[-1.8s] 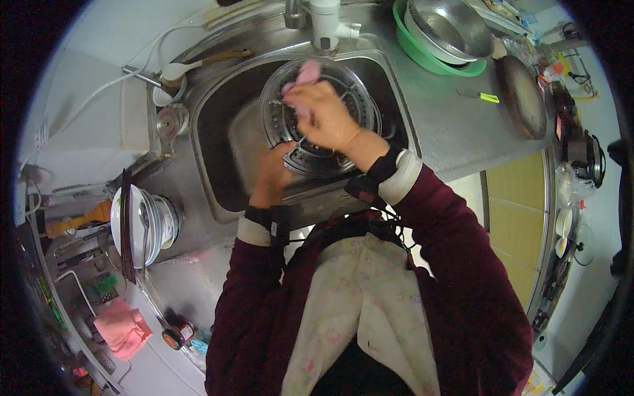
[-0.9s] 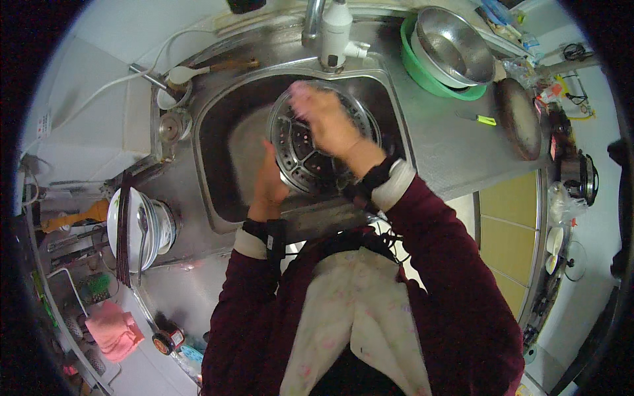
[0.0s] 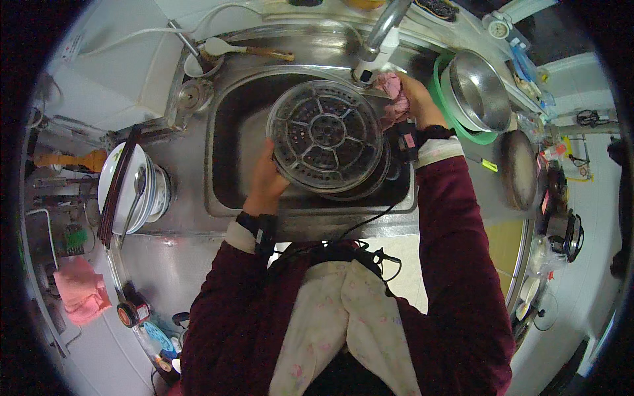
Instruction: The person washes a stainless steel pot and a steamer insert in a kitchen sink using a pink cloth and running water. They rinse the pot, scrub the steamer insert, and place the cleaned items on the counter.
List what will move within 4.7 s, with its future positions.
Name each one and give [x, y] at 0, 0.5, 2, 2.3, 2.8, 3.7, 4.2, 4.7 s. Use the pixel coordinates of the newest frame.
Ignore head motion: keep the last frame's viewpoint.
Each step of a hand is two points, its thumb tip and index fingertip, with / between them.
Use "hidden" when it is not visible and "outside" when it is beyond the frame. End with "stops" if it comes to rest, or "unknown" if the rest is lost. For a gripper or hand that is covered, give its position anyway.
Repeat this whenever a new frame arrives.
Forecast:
perforated steel steamer insert: [326, 135] [332, 140] [342, 142] [346, 132] [328, 132] [344, 153] [338, 149] [337, 140]
pink dishcloth: [392, 95] [392, 100] [337, 107] [312, 120] [335, 98] [347, 113] [352, 124] hidden
left hand: [270, 138]/[291, 130] [278, 139]/[299, 133] [316, 152]/[321, 140] [319, 154]/[324, 137] [296, 131]/[320, 128] [320, 150]/[324, 129] [320, 149]/[319, 127] [313, 145]/[310, 122]
right hand: [395, 68]/[383, 80] [392, 73]/[380, 79] [345, 116]/[346, 95] [329, 124]/[320, 109] [333, 116]/[328, 96] [336, 105]/[337, 94] [348, 105]/[343, 96] [313, 140]/[306, 135]

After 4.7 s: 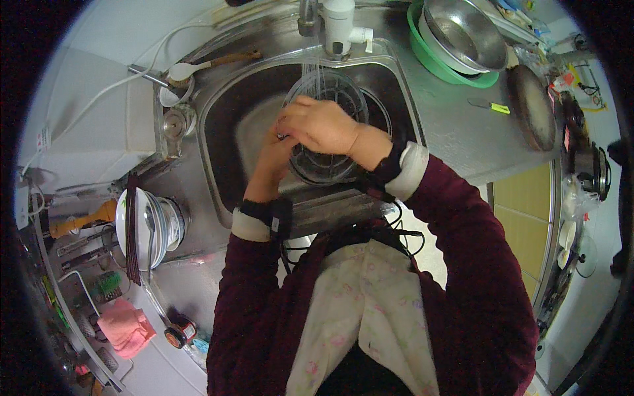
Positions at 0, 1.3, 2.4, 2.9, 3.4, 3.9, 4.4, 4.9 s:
perforated steel steamer insert: [326, 123] [310, 128] [294, 114] [280, 104] [322, 114] [334, 115] [325, 113] [335, 122]
pink dishcloth: hidden [352, 105] [351, 126] [348, 144] [364, 109] [323, 103] [306, 126] [311, 87]
left hand: [302, 135]/[294, 113] [283, 138]/[284, 132] [257, 126]/[256, 121] [247, 127]/[251, 122] [300, 137]/[291, 129] [302, 126]/[312, 120] [277, 121]/[302, 109] [290, 124]/[316, 115]
right hand: [297, 132]/[289, 129] [334, 84]/[333, 80] [346, 93]/[345, 99] [335, 119]/[336, 127] [349, 89]/[347, 85] [331, 117]/[334, 83] [313, 131]/[301, 125] [315, 99]/[306, 91]

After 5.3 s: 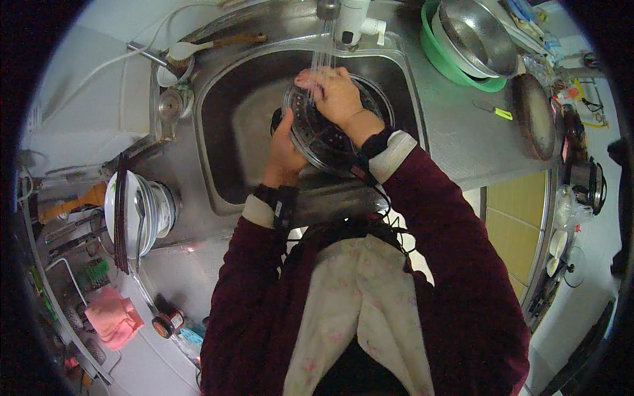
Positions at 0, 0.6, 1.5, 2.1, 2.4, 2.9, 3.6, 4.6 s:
perforated steel steamer insert: [334, 122] [329, 119] [295, 113] [331, 114] [346, 103] [317, 94] [309, 110] [322, 84]
pink dishcloth: [309, 79] [311, 65] [350, 103] hidden hidden hidden hidden hidden
left hand: [291, 114]/[313, 106] [293, 124]/[306, 114] [241, 121]/[259, 107] [266, 112]/[295, 98] [267, 106]/[291, 92] [255, 112]/[271, 100] [247, 118]/[264, 112] [253, 96]/[270, 90]
right hand: [312, 95]/[299, 89] [320, 73]/[308, 67] [358, 113]/[350, 103] [299, 105]/[311, 64] [290, 136]/[277, 105] [342, 117]/[345, 86] [322, 98]/[338, 61] [315, 148]/[297, 126]

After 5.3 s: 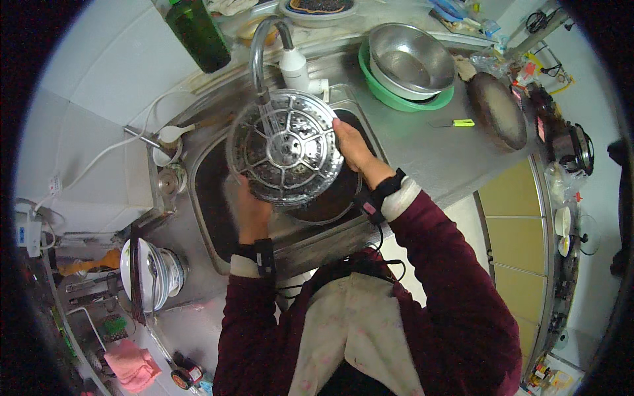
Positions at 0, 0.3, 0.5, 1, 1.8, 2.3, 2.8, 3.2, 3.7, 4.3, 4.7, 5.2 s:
perforated steel steamer insert: [286, 148] [249, 162] [248, 168] [293, 160] [415, 61] [416, 67] stops
steel pot with black handles: [319, 182] [319, 182] [319, 182] [319, 182] [314, 178] [312, 179] [299, 175] [294, 169] [290, 170] [295, 174] [286, 162] [253, 173]
pink dishcloth: hidden [328, 164] [328, 164] [328, 164] [328, 164] [328, 164] [291, 163] [295, 167] [295, 144] [317, 180] [344, 161] [352, 159]
left hand: [240, 176]/[256, 162] [210, 195]/[223, 179] [213, 203]/[223, 191] [257, 193]/[266, 180] [268, 190]/[271, 189] [272, 173]/[268, 165] [267, 175]/[258, 165] [258, 170]/[249, 162] [257, 183]/[246, 174] [272, 178]/[264, 180] [300, 176]/[292, 162] [276, 199]/[276, 202]
right hand: [335, 121]/[325, 126] [326, 105]/[320, 103] [323, 102]/[317, 96] [335, 152]/[331, 152] [440, 83]/[436, 88] [361, 169]/[361, 169] [307, 182]/[301, 171] [310, 185]/[302, 174] [299, 134]/[292, 138] [308, 179]/[303, 177] [359, 134]/[337, 142] [354, 146]/[342, 147]

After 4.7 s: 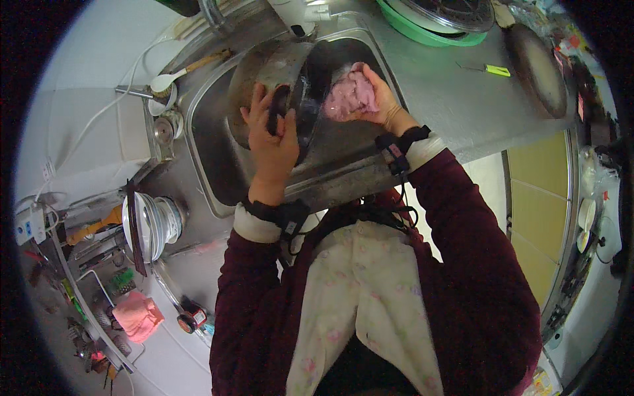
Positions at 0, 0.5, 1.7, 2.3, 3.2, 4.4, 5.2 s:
perforated steel steamer insert: [448, 8] [448, 8] [448, 8] [448, 8] [448, 8] outside [426, 20]
steel pot with black handles: [274, 97] [237, 114] [258, 129] [286, 123] [253, 94] [266, 131] [231, 199]
pink dishcloth: [351, 95] [360, 98] [315, 47] [421, 94] hidden [438, 96] [438, 96]
left hand: [290, 112]/[280, 96] [266, 138]/[265, 141] [213, 141]/[213, 135] [239, 145]/[243, 137] [217, 149]/[214, 135] [291, 174]/[288, 187] [277, 210]/[277, 216]
right hand: [369, 65]/[342, 74] [361, 78]/[348, 79] [335, 45]/[328, 20] [422, 84]/[422, 79] [347, 28]/[340, 41] outside [449, 12]/outside

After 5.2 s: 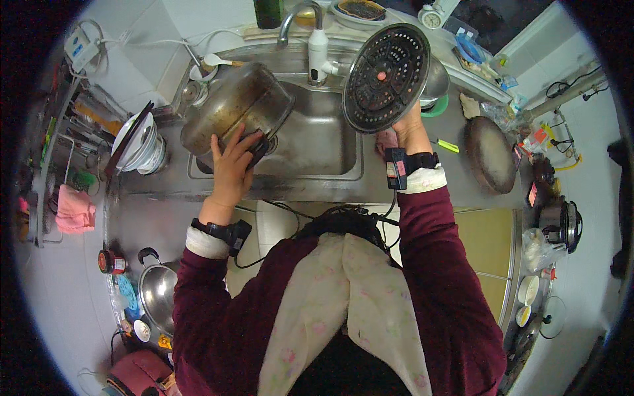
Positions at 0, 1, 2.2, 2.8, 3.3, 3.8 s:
perforated steel steamer insert: [385, 78] [314, 91] [350, 102] [434, 151] [477, 161] [466, 167]
steel pot with black handles: [238, 117] [231, 114] [239, 115] [257, 123] [402, 171] [454, 166]
left hand: [248, 164]/[247, 163] [232, 151]/[235, 146] [252, 146]/[253, 146] [265, 139]/[267, 121] [381, 183]/[363, 152] [412, 145]/[415, 144]
right hand: [401, 75]/[382, 66] [306, 94]/[313, 98] [346, 98]/[340, 109] [460, 145]/[424, 124] [458, 184]/[474, 156] [463, 187]/[465, 167]

